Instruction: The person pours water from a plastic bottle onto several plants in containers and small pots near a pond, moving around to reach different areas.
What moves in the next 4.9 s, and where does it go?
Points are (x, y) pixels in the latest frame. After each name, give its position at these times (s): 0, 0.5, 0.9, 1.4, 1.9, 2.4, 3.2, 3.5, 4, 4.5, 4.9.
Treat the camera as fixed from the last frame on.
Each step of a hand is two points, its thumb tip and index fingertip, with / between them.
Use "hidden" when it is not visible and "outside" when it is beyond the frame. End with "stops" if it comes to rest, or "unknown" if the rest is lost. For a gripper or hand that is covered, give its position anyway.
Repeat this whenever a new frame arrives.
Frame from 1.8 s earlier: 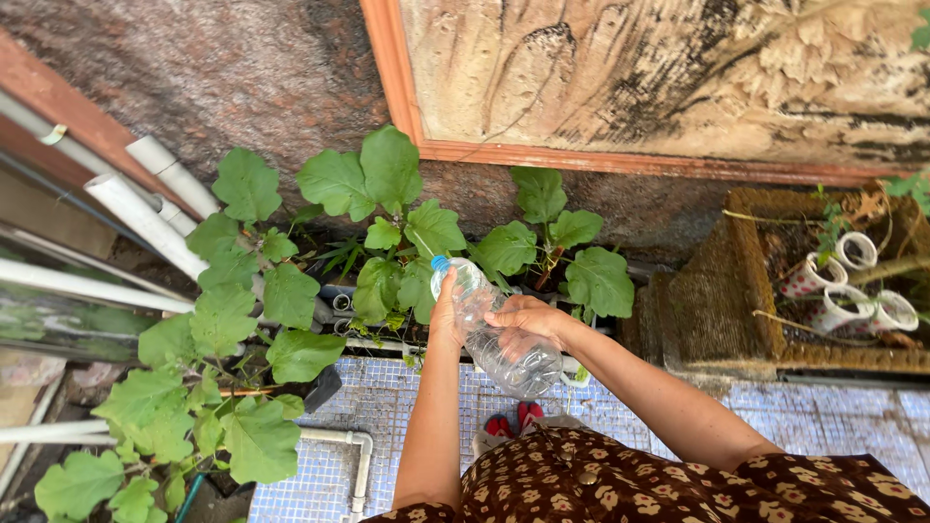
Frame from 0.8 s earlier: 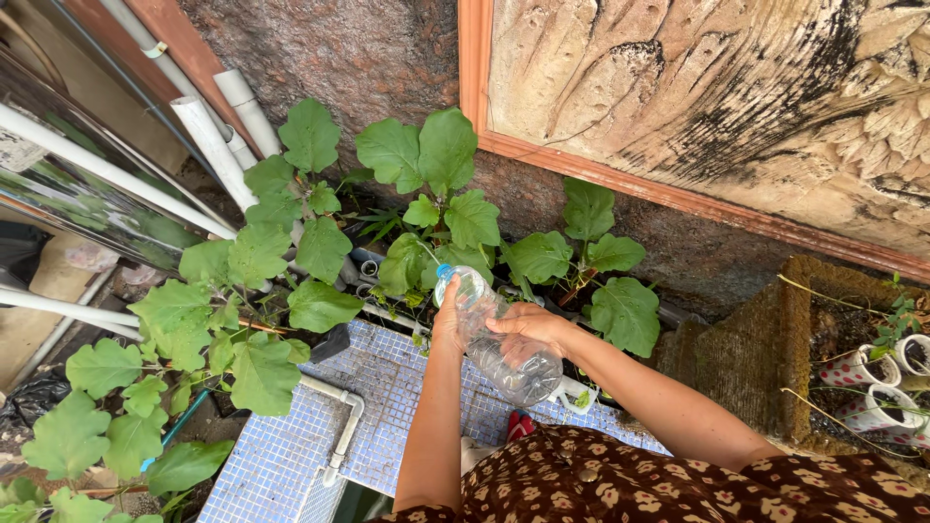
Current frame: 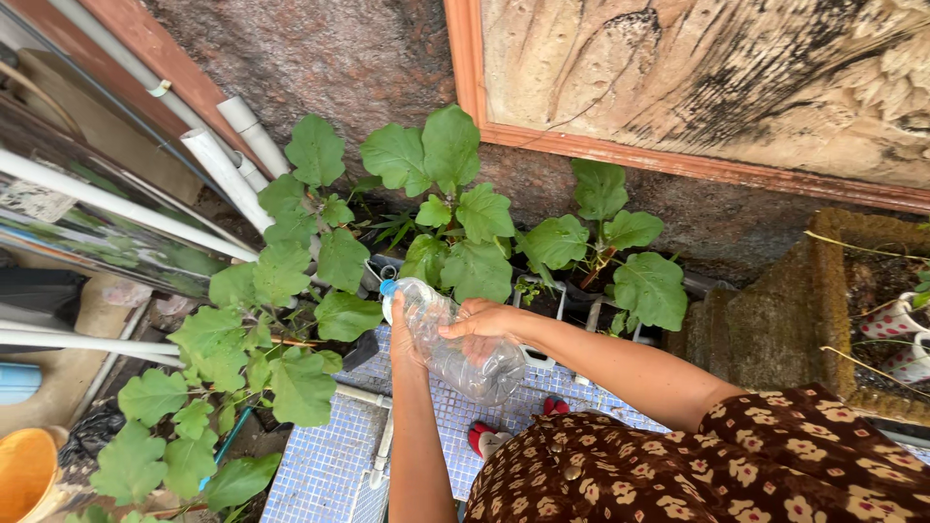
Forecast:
clear plastic bottle with blue cap: (458, 341) (409, 341) (364, 356) (338, 374) (344, 366) (367, 347) (380, 347) (383, 352) (381, 352) (375, 341) (353, 358)
left hand: (396, 294)/(420, 296) (341, 300)/(370, 298) (286, 322)/(317, 318) (256, 347)/(290, 344) (262, 343)/(290, 334) (286, 326)/(309, 320) (299, 333)/(321, 330) (296, 340)/(312, 334) (292, 343)/(311, 336) (279, 343)/(296, 332) (252, 363)/(272, 351)
right hand: (442, 330)/(463, 329) (392, 330)/(414, 326) (343, 347)/(367, 335) (314, 367)/(339, 351) (321, 361)/(347, 344) (346, 342)/(368, 332) (361, 342)/(379, 330) (364, 347)/(379, 337) (363, 347)/(376, 338) (358, 341)/(370, 331) (338, 358)/(351, 346)

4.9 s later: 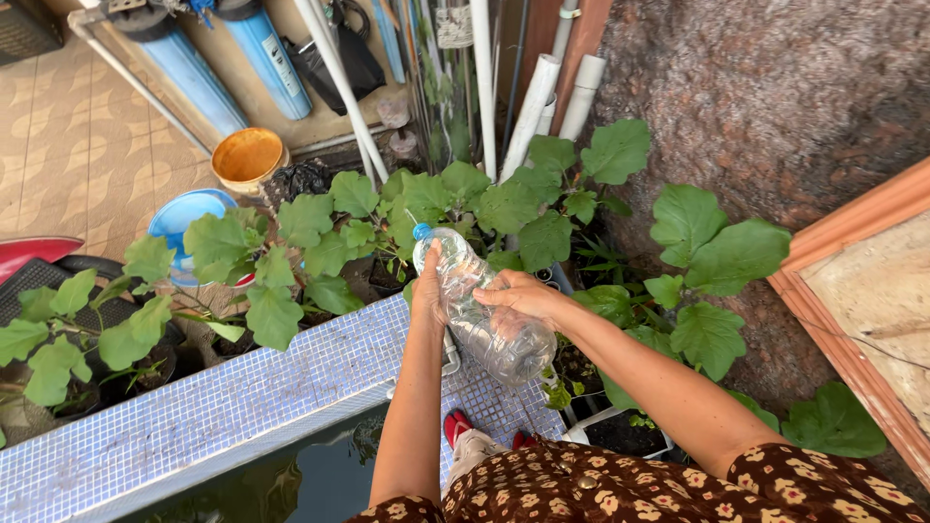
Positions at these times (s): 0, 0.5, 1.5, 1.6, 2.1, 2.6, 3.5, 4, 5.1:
clear plastic bottle with blue cap: (485, 305) (472, 316) (482, 303) (484, 304) (486, 302) (486, 306) (443, 311) (440, 310) (421, 303)
left hand: (434, 242)/(451, 249) (425, 257)/(443, 263) (437, 252)/(455, 258) (438, 251)/(458, 257) (440, 255)/(461, 260) (440, 260)/(461, 265) (401, 264)/(424, 267) (401, 256)/(421, 262) (383, 248)/(405, 255)
right hand: (477, 291)/(492, 297) (461, 304)/(479, 308) (471, 289)/(489, 295) (471, 288)/(489, 295) (472, 287)/(494, 293) (469, 289)/(492, 295) (432, 295)/(454, 302) (430, 292)/(453, 299) (411, 284)/(435, 291)

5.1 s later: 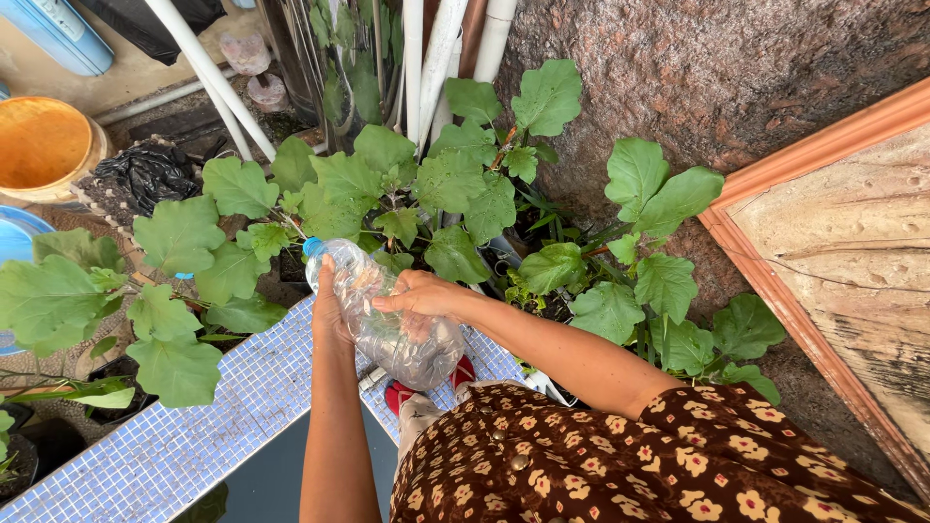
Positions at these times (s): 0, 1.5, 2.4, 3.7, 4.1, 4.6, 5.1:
clear plastic bottle with blue cap: (387, 315) (351, 331) (362, 308) (338, 301) (318, 294) stops
left hand: (324, 258)/(351, 259) (271, 299)/(297, 286) (276, 281)/(308, 268) (245, 284)/(279, 266) (220, 275)/(264, 259) (230, 266)/(270, 254) (228, 275)/(269, 259)
right hand: (376, 302)/(399, 298) (362, 336)/(371, 307) (361, 307)/(376, 276) (338, 295)/(354, 265) (317, 290)/(334, 265) stops

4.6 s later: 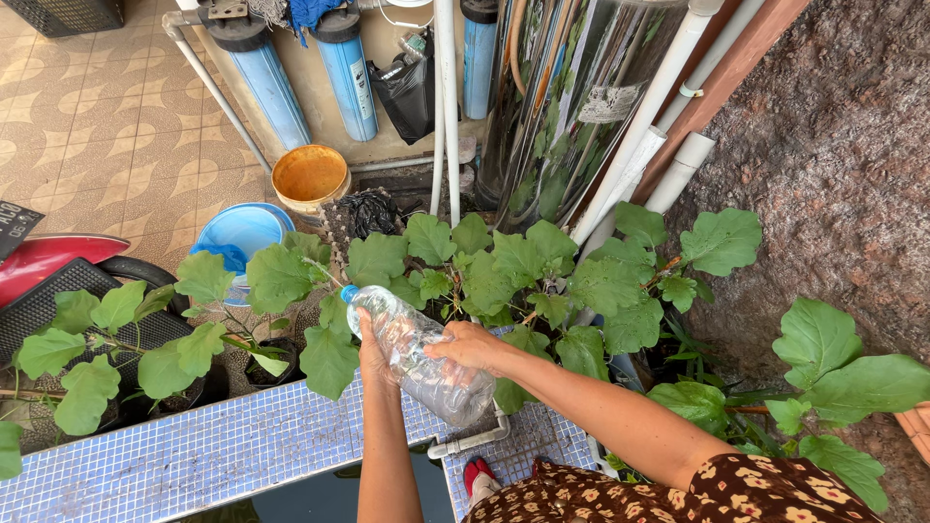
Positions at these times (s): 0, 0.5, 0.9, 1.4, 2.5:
clear plastic bottle with blue cap: (421, 356) (419, 360) (429, 366) (448, 377) (474, 357)
left hand: (359, 308)/(389, 310) (354, 314)/(386, 313) (363, 322)/(394, 320) (385, 333)/(415, 330) (410, 321)/(433, 314)
right hand: (426, 350)/(445, 335) (423, 354)/(441, 339) (432, 362)/(449, 349) (455, 372)/(473, 352) (479, 349)/(491, 341)

